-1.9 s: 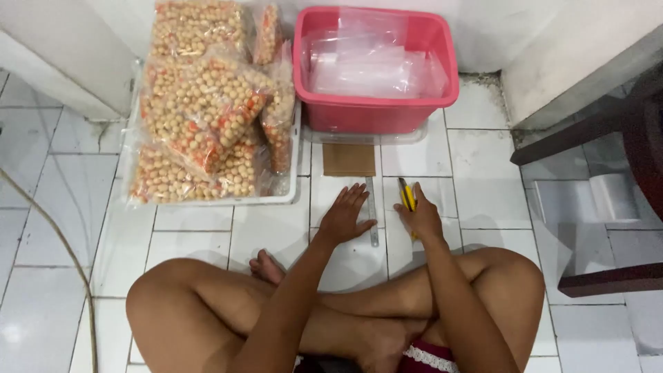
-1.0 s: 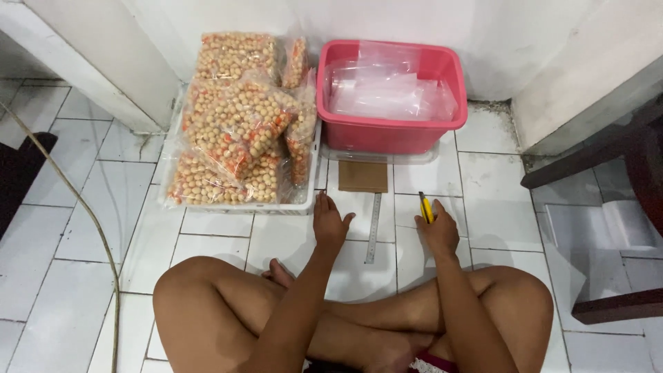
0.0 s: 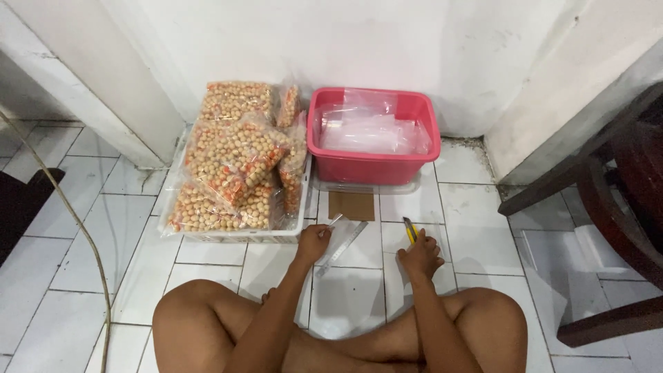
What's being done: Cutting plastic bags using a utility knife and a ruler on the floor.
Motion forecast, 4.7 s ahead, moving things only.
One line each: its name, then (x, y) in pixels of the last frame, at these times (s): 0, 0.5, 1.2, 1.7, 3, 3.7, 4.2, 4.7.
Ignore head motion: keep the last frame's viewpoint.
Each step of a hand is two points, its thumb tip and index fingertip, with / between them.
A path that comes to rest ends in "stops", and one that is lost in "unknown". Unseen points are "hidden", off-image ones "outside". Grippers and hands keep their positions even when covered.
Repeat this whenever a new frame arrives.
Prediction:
clear plastic bag piece: (338, 235) (343, 227) (357, 220) (355, 224) (355, 222) (355, 221) (355, 227) (358, 226)
left hand: (328, 229)/(332, 229) (338, 227)/(347, 222) (345, 227)/(346, 215) (333, 221)/(336, 219) (336, 221)/(340, 220) (340, 223)/(339, 224) (338, 234)/(334, 233) (350, 231)/(352, 234)
right hand: (402, 252)/(424, 232) (361, 233)/(368, 223) (372, 226)/(374, 223) (378, 223)/(380, 222) (378, 220)/(376, 221) (384, 215)/(374, 220) (378, 223)/(374, 226) (368, 225)/(364, 226)

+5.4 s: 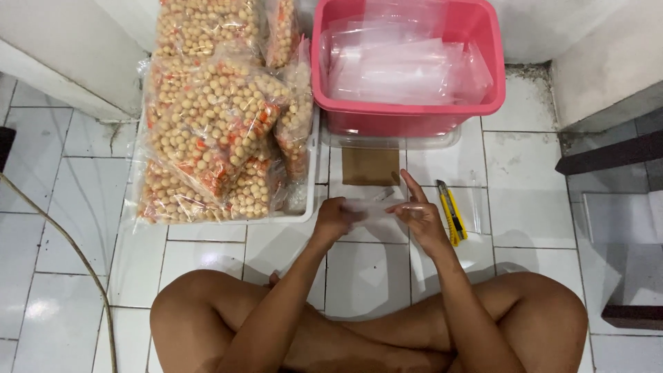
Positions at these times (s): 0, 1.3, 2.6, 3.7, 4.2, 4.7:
clear plastic bag piece: (373, 208) (382, 202) (389, 191) (392, 194) (378, 189) (380, 194)
left hand: (365, 211)/(353, 216) (368, 204)/(372, 200) (373, 205)/(369, 199) (383, 209)/(379, 201) (360, 190)/(360, 185) (366, 194)/(365, 188)
right hand: (393, 208)/(387, 211) (393, 210)/(398, 187) (404, 193)/(408, 194) (435, 188)/(432, 185) (408, 192)/(412, 181) (396, 201)/(402, 188)

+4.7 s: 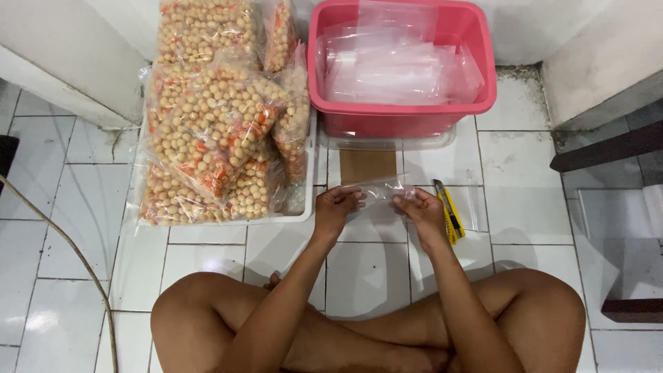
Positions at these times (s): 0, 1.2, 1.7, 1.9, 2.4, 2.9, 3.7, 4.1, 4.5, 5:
yellow utility knife: (450, 210) (450, 210) (450, 210) (450, 210) (450, 210) (450, 210) (437, 210) (417, 223) (430, 216) (426, 216)
metal ruler: hidden (365, 204) (365, 204) (365, 204) (356, 208) (358, 209) (353, 209) (352, 210) (348, 212) (349, 215)
clear plastic bag piece: (377, 194) (372, 204) (372, 208) (406, 189) (424, 41) (408, 33) hidden hidden hidden hidden
roll of clear plastic: (654, 212) (654, 212) (654, 212) (654, 212) (654, 212) (654, 212) (654, 212) outside outside outside
left hand: (363, 194)/(363, 188) (348, 189)/(353, 188) (350, 184)/(356, 184) (351, 199)/(345, 187) (345, 215)/(344, 218) (342, 218)/(343, 212) (336, 218)/(338, 214) (337, 222)/(335, 217) (333, 226)/(330, 223) (334, 227)/(330, 224)
right hand: (393, 200)/(398, 187) (397, 206)/(393, 205) (392, 204)/(397, 198) (425, 191)/(430, 184) (445, 55)/(462, 43) (447, 44)/outside (435, 215)/(444, 197) (416, 229)/(418, 206) (432, 223)/(433, 210) (426, 222)/(432, 215)

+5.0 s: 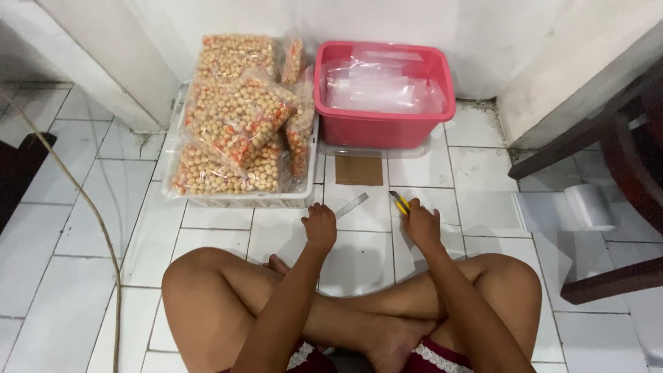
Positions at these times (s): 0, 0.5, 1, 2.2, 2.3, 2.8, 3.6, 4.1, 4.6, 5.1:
yellow utility knife: (404, 208) (399, 207) (390, 208) (411, 205) (408, 201) (415, 212) (415, 212) (415, 212) (415, 212) (414, 204)
metal ruler: (340, 212) (335, 209) (338, 210) (355, 219) (355, 219) (364, 220) (374, 220) stops
roll of clear plastic: (589, 207) (580, 205) (564, 203) (553, 202) (553, 202) (553, 202) (553, 202) (553, 202) (548, 203) (547, 203)
left hand: (326, 222)/(323, 219) (328, 222)/(326, 218) (337, 223)/(334, 216) (343, 225)/(340, 208) (343, 225)/(341, 208) (342, 222)/(341, 208) stops
right hand: (405, 216)/(410, 210) (400, 215)/(406, 208) (390, 215)/(392, 205) (410, 212)/(416, 204) (400, 211)/(405, 192) (367, 247)/(368, 229) (375, 250)/(373, 221) (415, 203)/(433, 188) (416, 207)/(434, 202) (402, 209)/(411, 187)

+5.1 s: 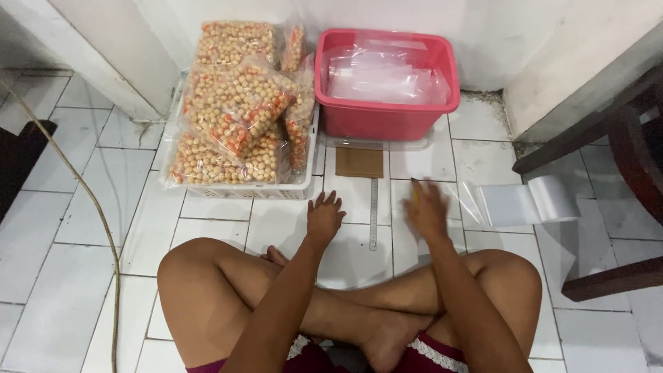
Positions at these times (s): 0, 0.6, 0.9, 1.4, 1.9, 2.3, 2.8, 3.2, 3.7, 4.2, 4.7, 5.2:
yellow utility knife: (416, 197) (422, 203) (415, 199) (422, 199) (424, 201) (396, 199) (394, 199) (391, 202) (390, 199) (395, 217) (399, 223) (394, 197)
left hand: (343, 212)/(340, 201) (343, 213)/(340, 201) (344, 212)/(338, 201) (375, 215)/(378, 188) (380, 220)/(379, 192) (383, 225)/(380, 191) stops
right hand: (405, 202)/(414, 180) (373, 227)/(373, 201) (400, 199)/(407, 182) (415, 201)/(425, 194) (413, 204)/(424, 199) (389, 197)/(396, 185) (391, 197)/(392, 191) (389, 199)/(392, 194) (390, 198)/(391, 191) (391, 213)/(394, 205) (392, 223)/(396, 212) (391, 198)/(390, 190)

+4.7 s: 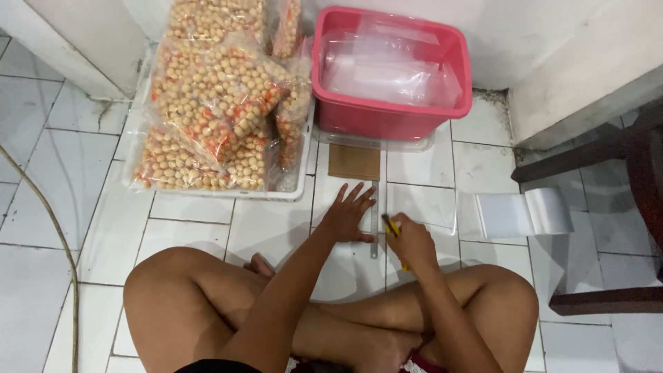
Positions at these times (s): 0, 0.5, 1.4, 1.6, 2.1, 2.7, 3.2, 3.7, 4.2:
yellow utility knife: (395, 234) (390, 204) (393, 201) (389, 196) (389, 238) (388, 195) (387, 233) (417, 200) (414, 198)
left hand: (378, 242)/(374, 202) (377, 240)/(374, 201) (377, 241)/(374, 202) (377, 243)/(374, 202) (377, 243)/(374, 201) (376, 243)/(373, 201) (375, 242)/(372, 200) (372, 217)/(363, 188) (358, 204)/(343, 189)
right hand: (389, 235)/(393, 222) (388, 206)/(387, 196) (393, 205)/(394, 195) (389, 200)/(389, 191) (392, 245)/(390, 235) (390, 200)/(390, 191) (391, 242)/(389, 233) (413, 210)/(410, 202) (408, 214)/(409, 196)

